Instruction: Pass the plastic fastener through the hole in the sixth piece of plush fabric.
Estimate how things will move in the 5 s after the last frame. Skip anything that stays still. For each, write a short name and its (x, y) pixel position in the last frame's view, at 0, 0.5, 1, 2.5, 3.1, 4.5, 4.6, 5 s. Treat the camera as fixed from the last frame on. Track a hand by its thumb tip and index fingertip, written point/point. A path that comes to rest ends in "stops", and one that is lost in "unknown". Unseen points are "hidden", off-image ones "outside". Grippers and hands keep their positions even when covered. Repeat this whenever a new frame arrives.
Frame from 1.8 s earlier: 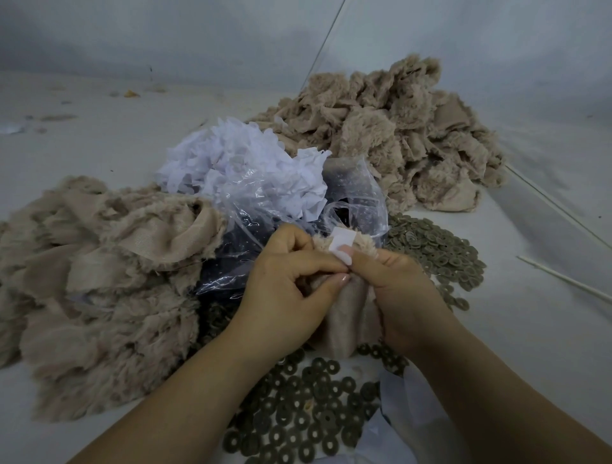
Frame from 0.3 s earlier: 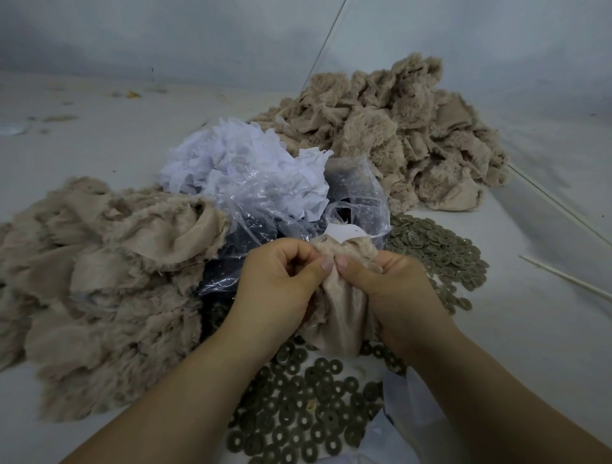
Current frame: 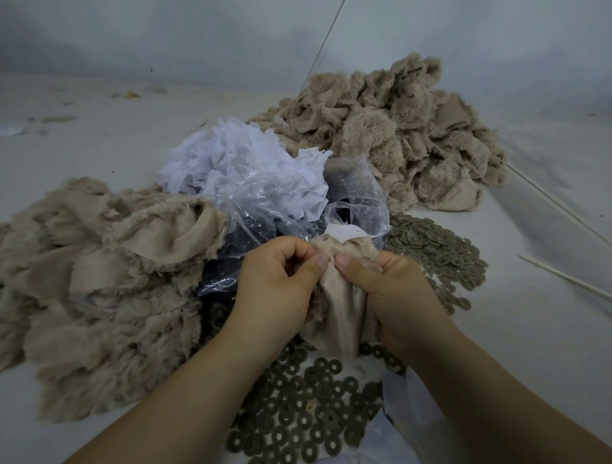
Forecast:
beige plush fabric piece: (341, 298) (341, 299) (341, 297) (340, 299) (335, 304) (339, 313) stops
small white fabric strip: (345, 232) (344, 231) (344, 228) (344, 233) (344, 234) (331, 260) (337, 256) (338, 256)
left hand: (325, 256)/(325, 266) (326, 258)/(325, 270) (326, 262)/(328, 272) (325, 259)/(325, 272) (320, 260)/(318, 273) (320, 265)/(336, 261) (325, 266)/(339, 259) (334, 258)/(343, 257)
right hand: (337, 261)/(325, 255) (339, 258)/(328, 257) (340, 256)/(326, 255) (336, 258)/(333, 271) (335, 258)/(331, 271) (330, 270)/(322, 272) (333, 266)/(323, 265) (332, 261)/(345, 221)

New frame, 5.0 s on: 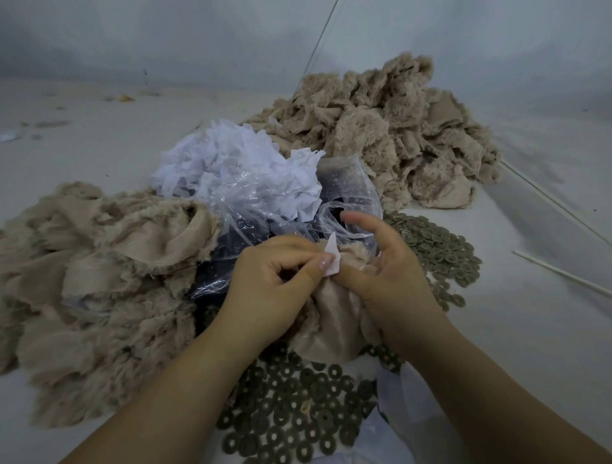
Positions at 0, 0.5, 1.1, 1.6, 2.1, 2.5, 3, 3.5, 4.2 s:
beige plush fabric piece: (334, 308) (336, 305) (343, 304) (346, 305) (342, 305) (343, 307) (341, 306) (340, 304) (330, 302)
black plastic fastener: hidden hidden hidden hidden hidden hidden hidden (335, 266) (323, 269)
left hand: (327, 257)/(336, 256) (325, 264)/(334, 257) (324, 270)/(330, 259) (336, 274)/(333, 259) (318, 257)/(322, 255) (322, 258)/(326, 254) (325, 260)/(321, 269) (329, 271)/(332, 268) (315, 266)/(326, 268)
right hand: (325, 260)/(338, 220) (328, 259)/(330, 235) (343, 239)/(334, 240) (331, 258)/(335, 245) (330, 261)/(329, 248) (332, 263)/(325, 256) (334, 255)/(328, 255) (334, 261)/(335, 259) (330, 266)/(338, 233)

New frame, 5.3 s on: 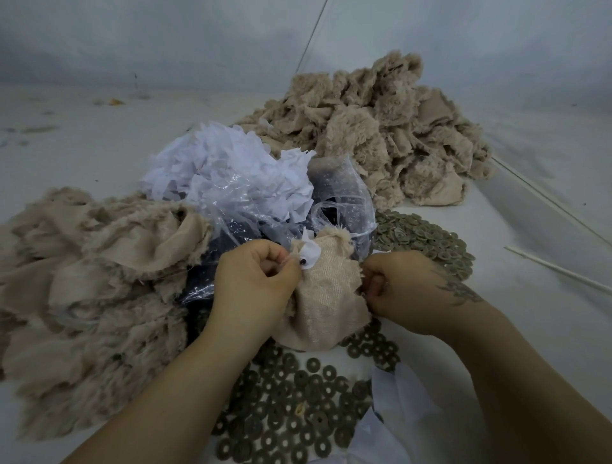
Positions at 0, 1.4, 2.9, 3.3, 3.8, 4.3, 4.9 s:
beige plush fabric piece: (324, 292) (314, 315) (327, 304) (329, 307) (332, 308) (335, 307) (336, 298)
small white fabric strip: (309, 252) (313, 248) (325, 243) (330, 246) (331, 242) (327, 236) (318, 240)
left hand: (295, 255)/(294, 271) (304, 276)/(298, 282) (311, 260)/(306, 271) (313, 265)/(309, 277) (314, 268)/(316, 257) (327, 268)/(330, 252) (310, 255)/(318, 247)
right hand: (371, 291)/(374, 295) (316, 260)/(308, 254) (311, 273)/(336, 245) (317, 280)/(305, 280) (314, 273)/(295, 258) (321, 261)/(298, 263) (320, 261)/(313, 258)

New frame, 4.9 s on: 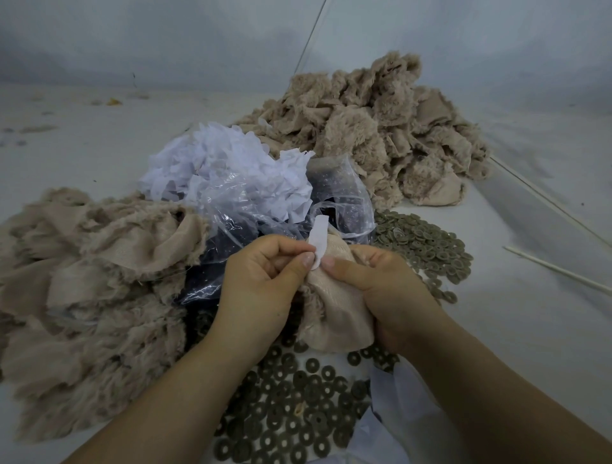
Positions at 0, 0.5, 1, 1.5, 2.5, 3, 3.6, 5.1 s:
beige plush fabric piece: (336, 298) (331, 297) (324, 281) (321, 288) (329, 296) (332, 298) (334, 304) (236, 158)
small white fabric strip: (318, 240) (321, 236) (321, 228) (320, 231) (332, 234) (328, 237) (329, 240) hidden
left hand: (309, 255)/(317, 247) (313, 261)/(317, 251) (310, 256)/(316, 247) (311, 254)/(316, 246) (320, 253)/(320, 245) (323, 268)/(323, 259) (327, 271)/(325, 263) (223, 183)/(221, 169)
right hand: (320, 262)/(313, 259) (320, 262)/(313, 250) (322, 258)/(321, 256) (322, 253)/(313, 260) (327, 247)/(339, 278) (326, 255)/(310, 257) (331, 251)/(321, 270) (342, 248)/(337, 231)

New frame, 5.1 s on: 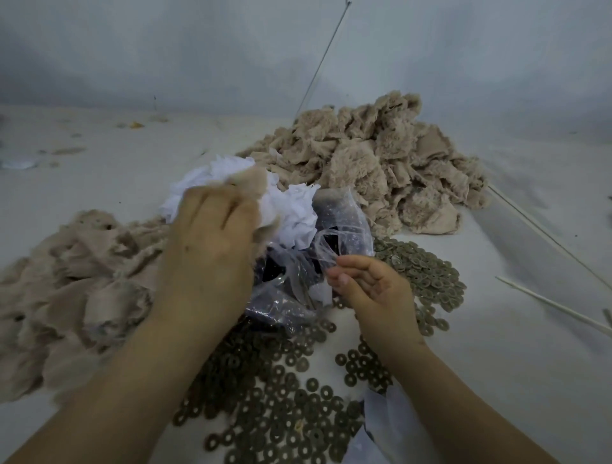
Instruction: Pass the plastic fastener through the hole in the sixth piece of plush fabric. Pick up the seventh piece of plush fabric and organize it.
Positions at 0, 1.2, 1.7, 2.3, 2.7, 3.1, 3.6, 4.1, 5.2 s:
beige plush fabric piece: (251, 196) (128, 231) stops
beige plush fabric piece: hidden (392, 190) (345, 264) (351, 272) (349, 286) (337, 278) (376, 318) (352, 288) (341, 296)
left hand: (240, 223)/(238, 209) (331, 295)/(339, 267) (331, 264)/(340, 244) (342, 266)/(321, 247) (313, 291)/(332, 261) (340, 274)/(339, 255) (340, 288)/(351, 266) (327, 264)/(332, 259) (325, 259)/(322, 271)
right hand: (342, 277)/(337, 261) (429, 179)/(420, 180) (381, 263)/(357, 267) (346, 262)/(335, 252) (364, 260)/(332, 258) (339, 275)/(327, 258) (356, 263)/(333, 274) (351, 256)/(326, 264) (377, 239)/(320, 256)

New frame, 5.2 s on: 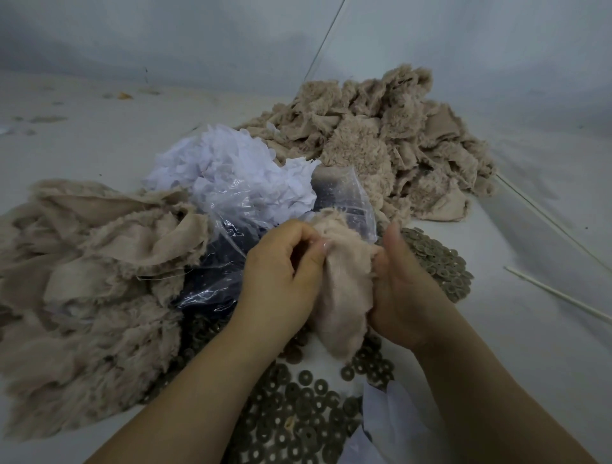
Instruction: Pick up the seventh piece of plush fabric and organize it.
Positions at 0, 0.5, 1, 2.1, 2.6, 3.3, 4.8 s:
left hand: (325, 239)/(322, 253) (321, 234)/(327, 255) (321, 237)/(327, 248) (320, 247)/(328, 252) (334, 240)/(319, 260) (317, 256)/(325, 267) (316, 239)/(319, 266)
right hand: (386, 218)/(319, 237) (339, 248)/(316, 250) (344, 243)/(319, 249) (344, 244)/(321, 254) (343, 248)/(328, 265) (353, 243)/(333, 242) (337, 255)/(311, 252)

